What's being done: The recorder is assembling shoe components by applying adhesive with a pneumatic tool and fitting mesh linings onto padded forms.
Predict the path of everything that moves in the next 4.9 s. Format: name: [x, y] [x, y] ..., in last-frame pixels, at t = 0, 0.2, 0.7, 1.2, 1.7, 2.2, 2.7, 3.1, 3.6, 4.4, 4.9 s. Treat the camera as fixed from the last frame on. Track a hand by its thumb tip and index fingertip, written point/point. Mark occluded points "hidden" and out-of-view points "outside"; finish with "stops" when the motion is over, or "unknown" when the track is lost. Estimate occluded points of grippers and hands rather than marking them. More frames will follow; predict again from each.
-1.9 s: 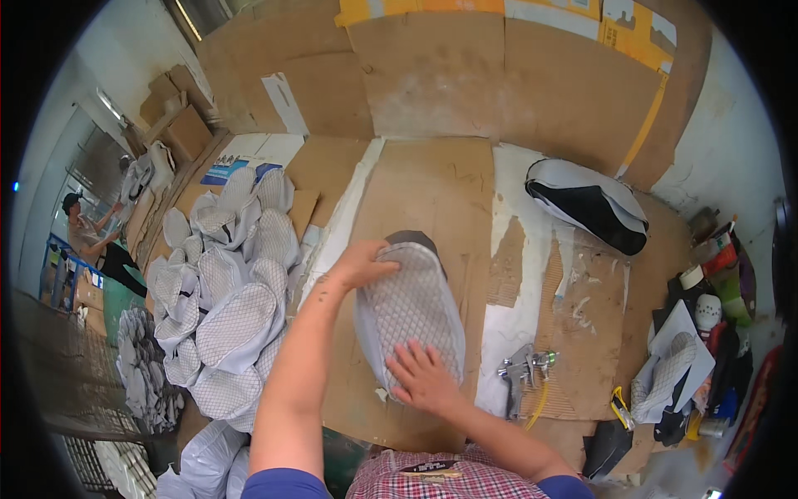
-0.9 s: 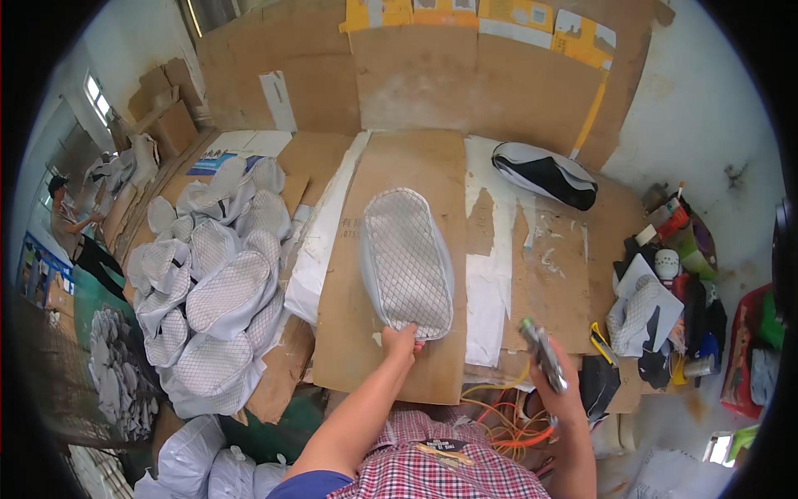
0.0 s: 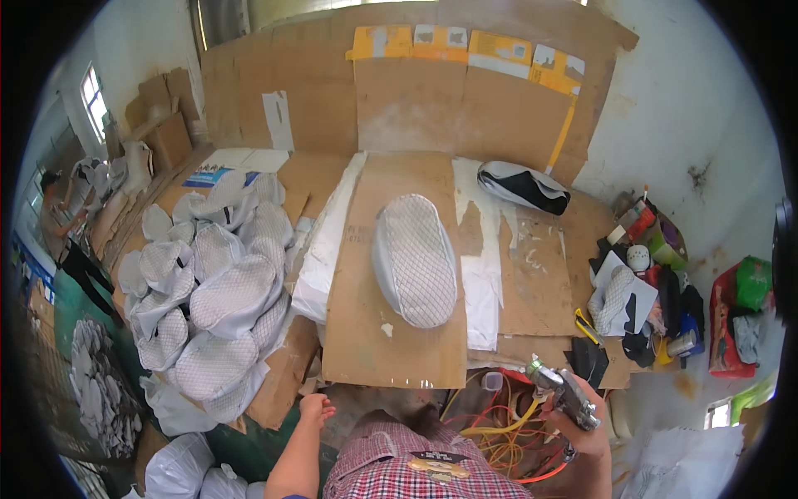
metal pneumatic spray gun: [565, 393] [577, 399] [592, 395] [605, 359] [540, 312] [507, 313] [507, 313] hidden hidden [505, 311] [531, 319]
grey mesh shoe lining: [415, 261] [415, 261] [415, 261] [415, 261] [428, 248] [439, 227] [402, 218] [215, 280] hidden hidden hidden
grey mesh shoe lining: hidden hidden hidden hidden hidden hidden [417, 270] [494, 286] [417, 235] [410, 278] [405, 279]
left hand: [323, 396]/[324, 396] [321, 406]/[321, 405] [326, 400]/[323, 398] [411, 324]/[406, 322] [409, 304]/[412, 306] [406, 265]/[410, 267] [341, 242]/[345, 242] [165, 274]/[169, 271] [286, 299]/[299, 304] [391, 274]/[369, 253] [366, 231]/[361, 231]
right hand: [554, 411]/[562, 373] [566, 422]/[571, 383] [578, 424]/[583, 387] [591, 390]/[600, 350] [535, 327]/[543, 302] [451, 277]/[444, 274] [475, 236]/[459, 226] [526, 245]/[503, 234] [472, 183]/[458, 175] [498, 342]/[511, 318] [526, 340]/[532, 313]

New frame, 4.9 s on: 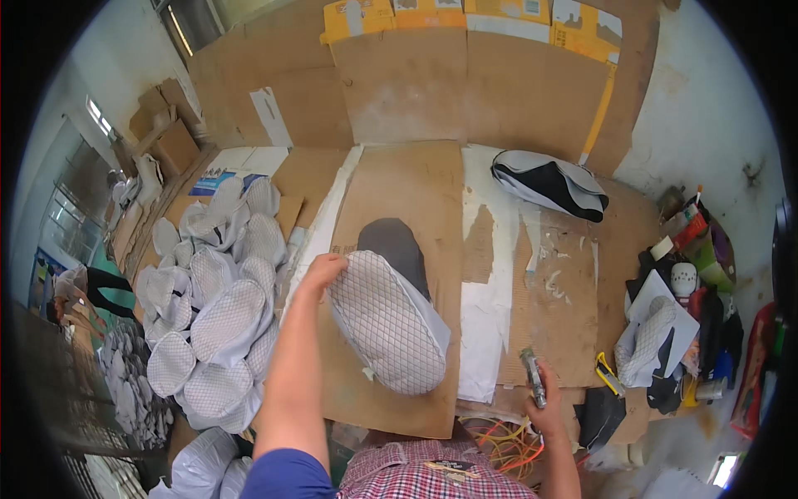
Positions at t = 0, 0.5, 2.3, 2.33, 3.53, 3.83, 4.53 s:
metal pneumatic spray gun: [534, 378] [529, 430] outside outside [502, 348] stops
grey mesh shoe lining: [388, 322] [401, 309] [401, 309] [401, 309] [393, 280] [294, 280] [121, 298]
grey mesh shoe lining: hidden hidden hidden hidden hidden [362, 316] [371, 346]
left hand: [347, 261]/[343, 259] [341, 235]/[333, 224] [375, 389]/[377, 381] [388, 387]/[389, 378] [360, 323]/[370, 326] [214, 307]/[220, 308] [113, 299]/[122, 296]
right hand: [528, 395]/[540, 365] [518, 452]/[526, 412] outside/[568, 492] outside/[570, 492] [421, 335]/[420, 306] [434, 312]/[423, 285] [432, 327]/[431, 292]

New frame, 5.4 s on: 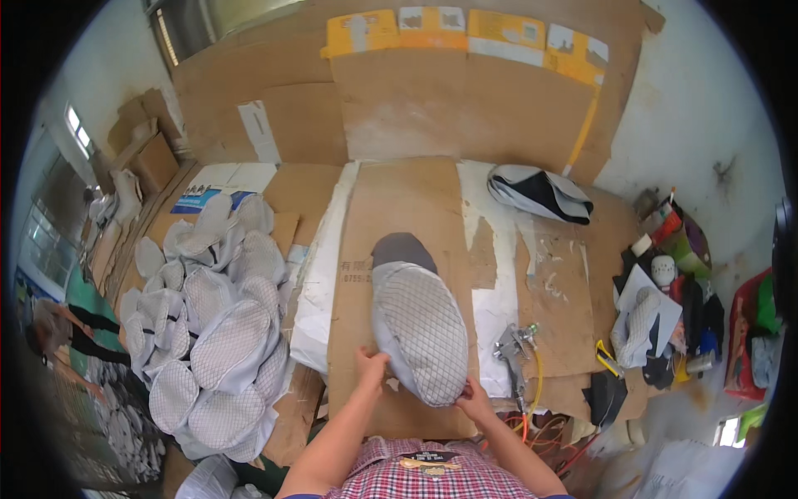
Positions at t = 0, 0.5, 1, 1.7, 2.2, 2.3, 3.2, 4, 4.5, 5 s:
grey mesh shoe lining: [420, 332] [401, 324] [424, 318] [424, 318] [424, 318] [424, 318] hidden hidden hidden hidden
grey mesh shoe lining: [636, 326] [638, 322] [613, 297] [508, 474] [455, 444] [441, 428] [434, 323] [445, 325] [434, 339] [421, 329]
left hand: [384, 354]/[367, 343] [372, 279]/[367, 272] [513, 334]/[513, 317] [508, 421]/[552, 377] [407, 430]/[414, 406] [383, 390]/[391, 377] [407, 306]/[384, 272] [421, 283]/[410, 258] [411, 339]/[399, 320] [420, 391]/[416, 384]
right hand: [455, 398]/[457, 375] [616, 358]/[632, 362] [624, 345]/[629, 320] [523, 467]/[536, 380] [481, 395]/[475, 382] [462, 433]/[455, 401] [426, 393]/[424, 367] [437, 400]/[437, 372] [500, 374]/[508, 348] [463, 367]/[467, 367]

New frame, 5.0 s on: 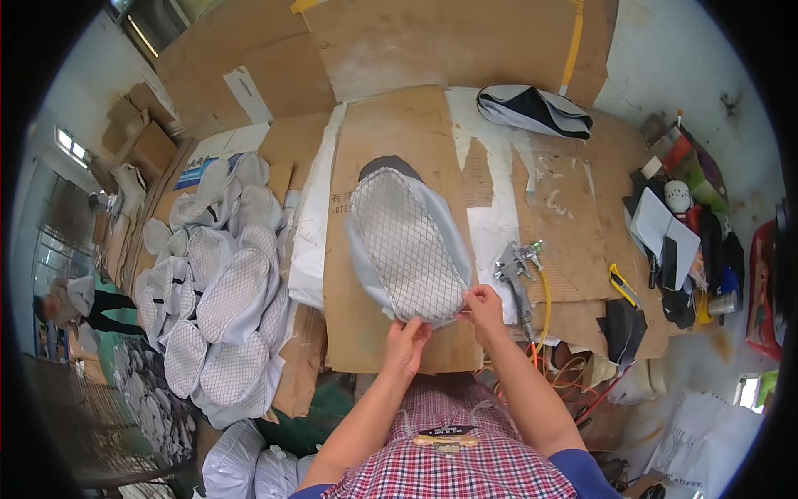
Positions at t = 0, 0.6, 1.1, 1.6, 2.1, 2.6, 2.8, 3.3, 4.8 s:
metal pneumatic spray gun: [515, 266] [511, 261] [545, 294] [566, 376] [566, 430] [559, 468] [578, 463] [597, 413] hidden
grey mesh shoe lining: [408, 247] [406, 242] [403, 248] [404, 255] [404, 255] [404, 255] [404, 255] [403, 255] [206, 323]
left hand: [417, 320]/[414, 313] [418, 308]/[404, 299] [430, 274]/[416, 240] [341, 353]/[335, 347] [335, 381]/[334, 378] [329, 382]/[330, 381] [331, 379]/[332, 376] [431, 322]/[431, 324] [155, 326]/[156, 329]
right hand: [463, 291]/[468, 292] [498, 294]/[514, 267] [541, 315]/[551, 279] [550, 402]/[562, 359] [547, 455]/[561, 418] [542, 491]/[553, 455] [557, 486]/[571, 447] [580, 442]/[591, 396] [494, 231]/[454, 219]

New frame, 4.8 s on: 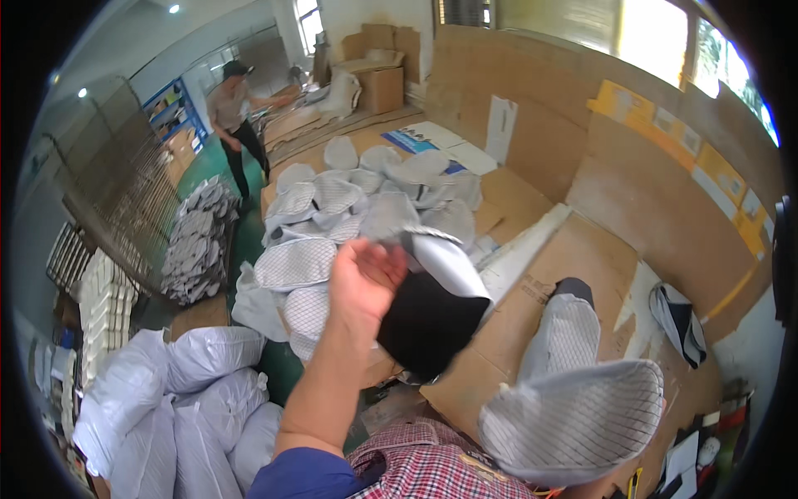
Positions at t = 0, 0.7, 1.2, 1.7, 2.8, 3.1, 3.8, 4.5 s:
metal pneumatic spray gun: hidden hidden [597, 427] [590, 424] outside outside outside outside
grey mesh shoe lining: [574, 422] [573, 314] [580, 356] [587, 370] [595, 392] [590, 390] [586, 393] [578, 387]
left hand: [363, 242]/[366, 247] [486, 365]/[486, 375] [510, 368]/[518, 368] [538, 336]/[529, 333] [545, 357]/[536, 348] [531, 405]/[514, 391] [441, 395]/[438, 392] [522, 426]/[519, 426]
right hand: [643, 392]/[630, 370] [636, 285]/[629, 269] [572, 429]/[569, 415] [570, 447]/[593, 431] outside outside outside outside

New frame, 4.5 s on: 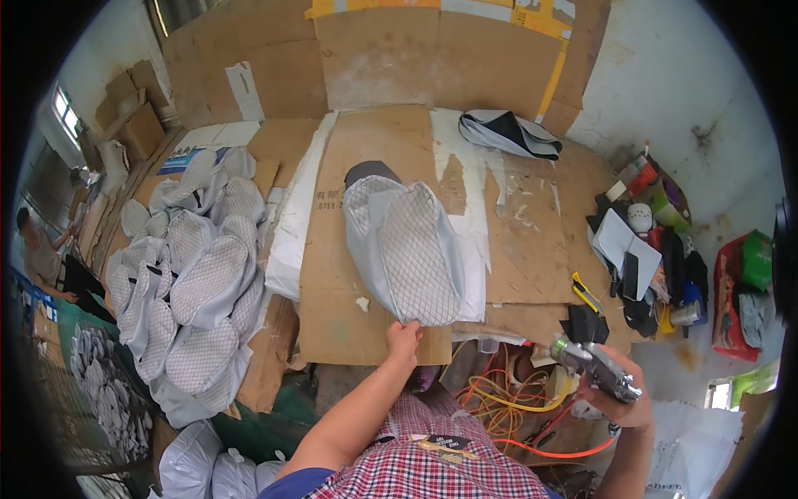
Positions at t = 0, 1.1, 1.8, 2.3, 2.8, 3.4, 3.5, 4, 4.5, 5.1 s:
metal pneumatic spray gun: [598, 369] [550, 281] [513, 268] stops
grey mesh shoe lining: [411, 254] [449, 193] [363, 167] [139, 216] [92, 228] hidden hidden hidden hidden hidden
grey mesh shoe lining: hidden hidden hidden [377, 201] [395, 193] [365, 179] [411, 234] [401, 252] [391, 249] [395, 243]
left hand: [418, 321]/[416, 323] [402, 263]/[407, 256] [307, 198]/[317, 191] [129, 260]/[136, 243] [93, 225]/[99, 220] [328, 211]/[357, 198] [373, 256]/[404, 254] [386, 257]/[367, 267] [350, 215]/[345, 204] [370, 185]/[360, 196]
right hand: [584, 395]/[590, 350] [542, 297]/[552, 269] [455, 173]/[435, 163] [445, 152]/[430, 142] [420, 136]/[410, 129] [445, 197]/[425, 192] [433, 241]/[417, 240] [450, 277]/[451, 262] [397, 313]/[389, 293] [405, 203]/[404, 205]

